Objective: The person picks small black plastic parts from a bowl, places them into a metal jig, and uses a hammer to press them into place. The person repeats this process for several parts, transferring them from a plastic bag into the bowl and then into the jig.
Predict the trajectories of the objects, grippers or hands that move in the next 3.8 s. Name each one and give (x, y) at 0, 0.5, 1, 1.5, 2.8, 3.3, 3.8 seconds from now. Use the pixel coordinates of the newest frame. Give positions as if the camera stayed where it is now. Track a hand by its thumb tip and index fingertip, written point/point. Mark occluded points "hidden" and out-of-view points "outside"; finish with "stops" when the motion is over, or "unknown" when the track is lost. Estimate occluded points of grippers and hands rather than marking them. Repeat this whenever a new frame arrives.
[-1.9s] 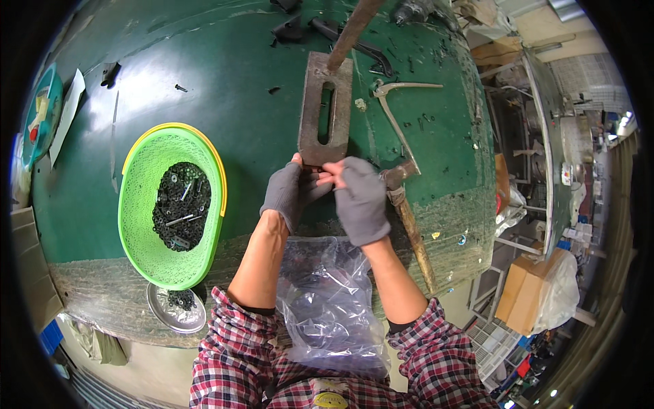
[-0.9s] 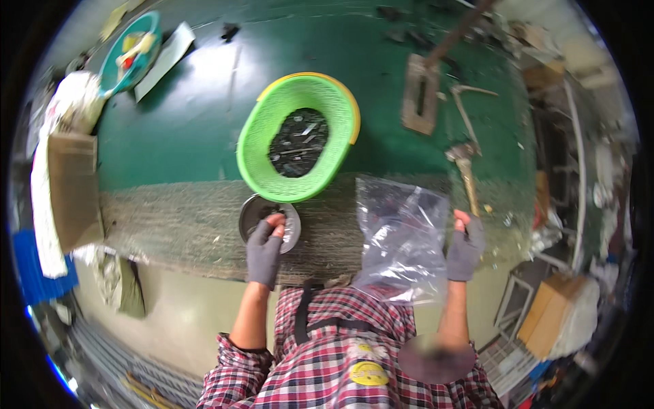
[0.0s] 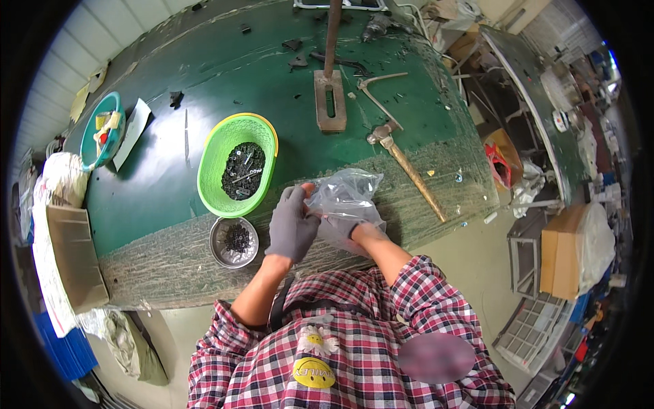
small black plastic ring: hidden hidden hidden hidden (240, 231) (347, 127) (342, 125)
left hand: (309, 210)/(312, 191) (331, 229)/(335, 225) (238, 251)/(253, 240) (211, 250)/(229, 237) (227, 252)/(236, 243) (236, 249)/(239, 244) (312, 162)/(321, 163)
right hand: (325, 211)/(325, 195) (338, 232)/(337, 228) (253, 265)/(243, 259) (231, 244)/(226, 245) (252, 234)/(248, 229) (348, 129)/(348, 127) (389, 154)/(398, 139)

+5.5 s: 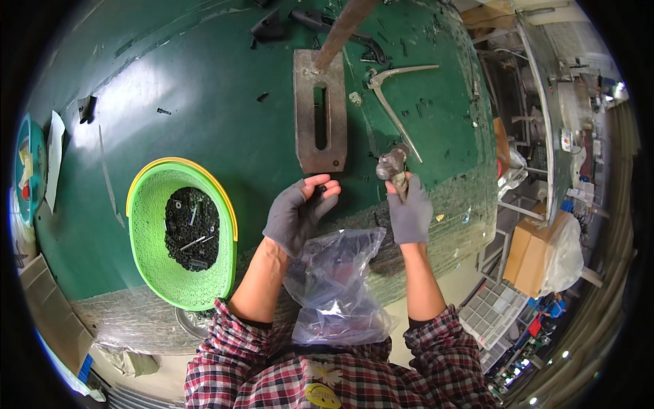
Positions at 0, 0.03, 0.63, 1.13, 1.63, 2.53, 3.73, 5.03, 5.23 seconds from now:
wooden-handled hammer: (407, 202) (406, 203) (414, 215) stops
handful of small black plastic parts: (320, 191) (319, 192) (300, 218) (228, 341) (205, 342) (202, 338) (208, 325) (204, 323) (203, 327)
small black plastic ring: (336, 163) (336, 163) (333, 166) (223, 326) hidden hidden hidden hidden hidden
left hand: (310, 183)/(326, 178) (310, 185)/(323, 179) (290, 216)/(300, 205) (223, 343)/(224, 328) (182, 344)/(196, 327) (178, 336)/(196, 322) (204, 330)/(205, 315) (188, 326)/(201, 309) (176, 326)/(200, 310)
right hand: (388, 185)/(402, 175) (388, 185)/(403, 175) (335, 173)/(338, 170) (231, 320)/(229, 316) (213, 312)/(211, 307) (211, 317)/(204, 312) (216, 324)/(211, 320) (211, 325)/(209, 325) (210, 326)/(209, 326)

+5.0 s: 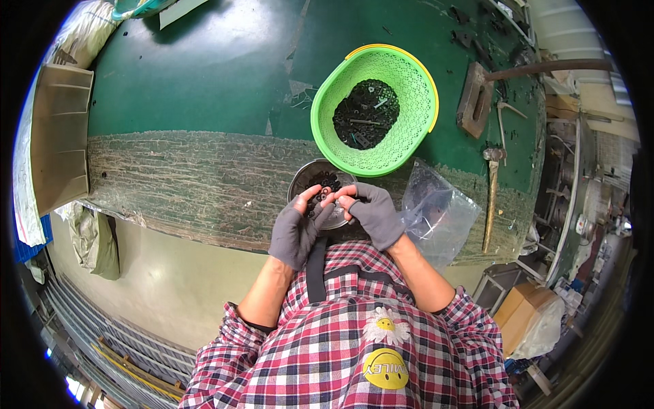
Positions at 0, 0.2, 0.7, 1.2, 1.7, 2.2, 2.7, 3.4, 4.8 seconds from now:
handful of small black plastic parts: (317, 202) (315, 205) (315, 210) (315, 213) (318, 206) (317, 203) (316, 205) (316, 223) hidden
left hand: (298, 196)/(318, 188) (279, 190)/(320, 187) (278, 193)/(326, 188) (280, 194)/(327, 191) (311, 211)/(320, 190) (298, 195)/(320, 190) (277, 192)/(326, 186) (279, 193)/(327, 186) (371, 232)/(384, 240)
right hand: (341, 199)/(334, 200) (341, 200)/(334, 202) (330, 207)/(329, 201) (329, 212)/(327, 205) (350, 201)/(342, 201) (351, 201)/(344, 204) (335, 209)/(332, 207) (331, 208)/(335, 205) (385, 268)/(379, 263)

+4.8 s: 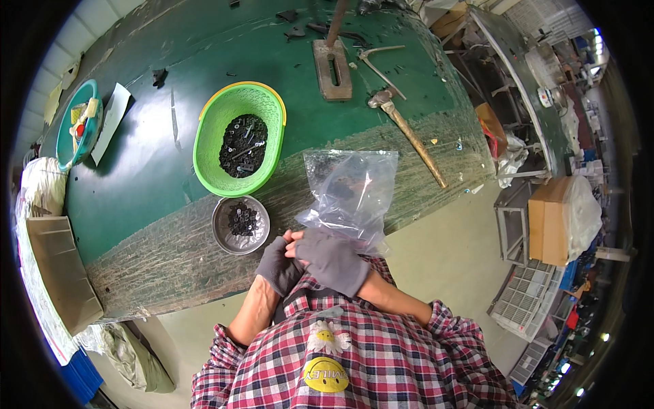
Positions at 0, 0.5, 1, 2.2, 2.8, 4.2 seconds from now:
clear plastic bag: (349, 197) (356, 182) (352, 182) (365, 196) stops
handful of small black plastic parts: hidden hidden hidden (366, 219) (344, 221) (223, 256)
left hand: (290, 233)/(306, 234) (335, 241)/(346, 233) (325, 238)/(337, 230) (331, 192)/(359, 199) (330, 194)/(361, 198) (191, 251)/(215, 225)
right hand: (305, 255)/(295, 253) (337, 183)/(336, 170) (327, 171)/(326, 163) (372, 221)/(361, 212) (361, 224)/(354, 213) (253, 229)/(241, 223)

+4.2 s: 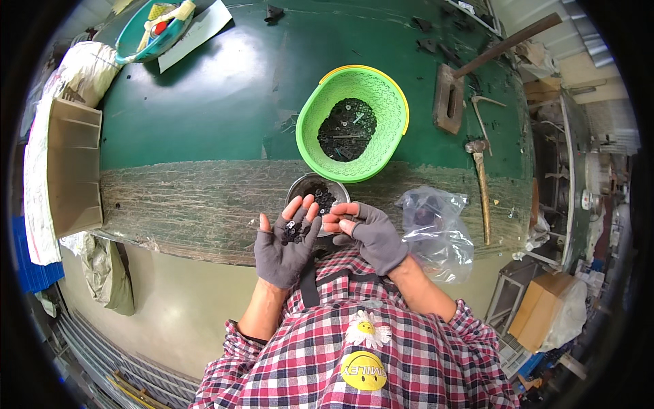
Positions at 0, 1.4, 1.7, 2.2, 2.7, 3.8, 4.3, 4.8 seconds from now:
handful of small black plastic parts: (294, 232) (300, 215) (300, 215) (301, 217) stops
left hand: (259, 213)/(298, 197) (258, 198)/(298, 179) (256, 198)/(298, 179) (261, 198)/(305, 179) (262, 197)/(301, 177) (259, 199)/(302, 180) (260, 199)/(303, 180) (265, 198)/(310, 180)
right hand: (346, 221)/(332, 209) (336, 205)/(328, 197) (337, 205)/(329, 198) (312, 218)/(308, 201) (324, 215)/(322, 207) (335, 204)/(327, 198) (324, 214)/(323, 208) (319, 215)/(321, 209)

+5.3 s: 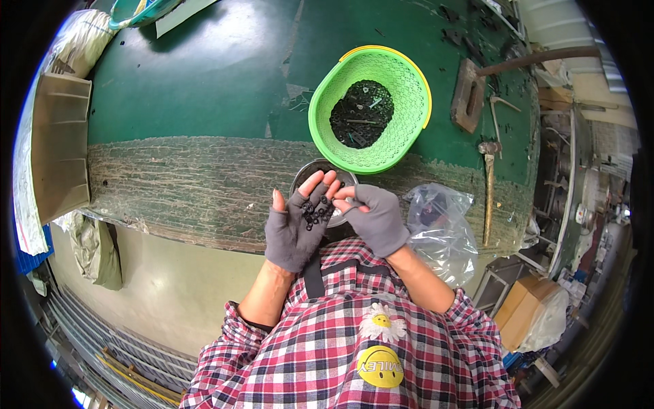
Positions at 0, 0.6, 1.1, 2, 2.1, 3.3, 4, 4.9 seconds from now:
left hand: (271, 188)/(320, 171) (270, 188)/(307, 173) (324, 205)/(327, 197) (277, 188)/(316, 180) (276, 187)/(314, 180) (268, 191)/(319, 177) stops
right hand: (337, 203)/(339, 198) (343, 199)/(339, 195) (342, 198)/(337, 195) (358, 190)/(352, 191) (356, 191)/(350, 191) (355, 208)/(355, 203) (327, 213)/(324, 209) (334, 208)/(330, 198)

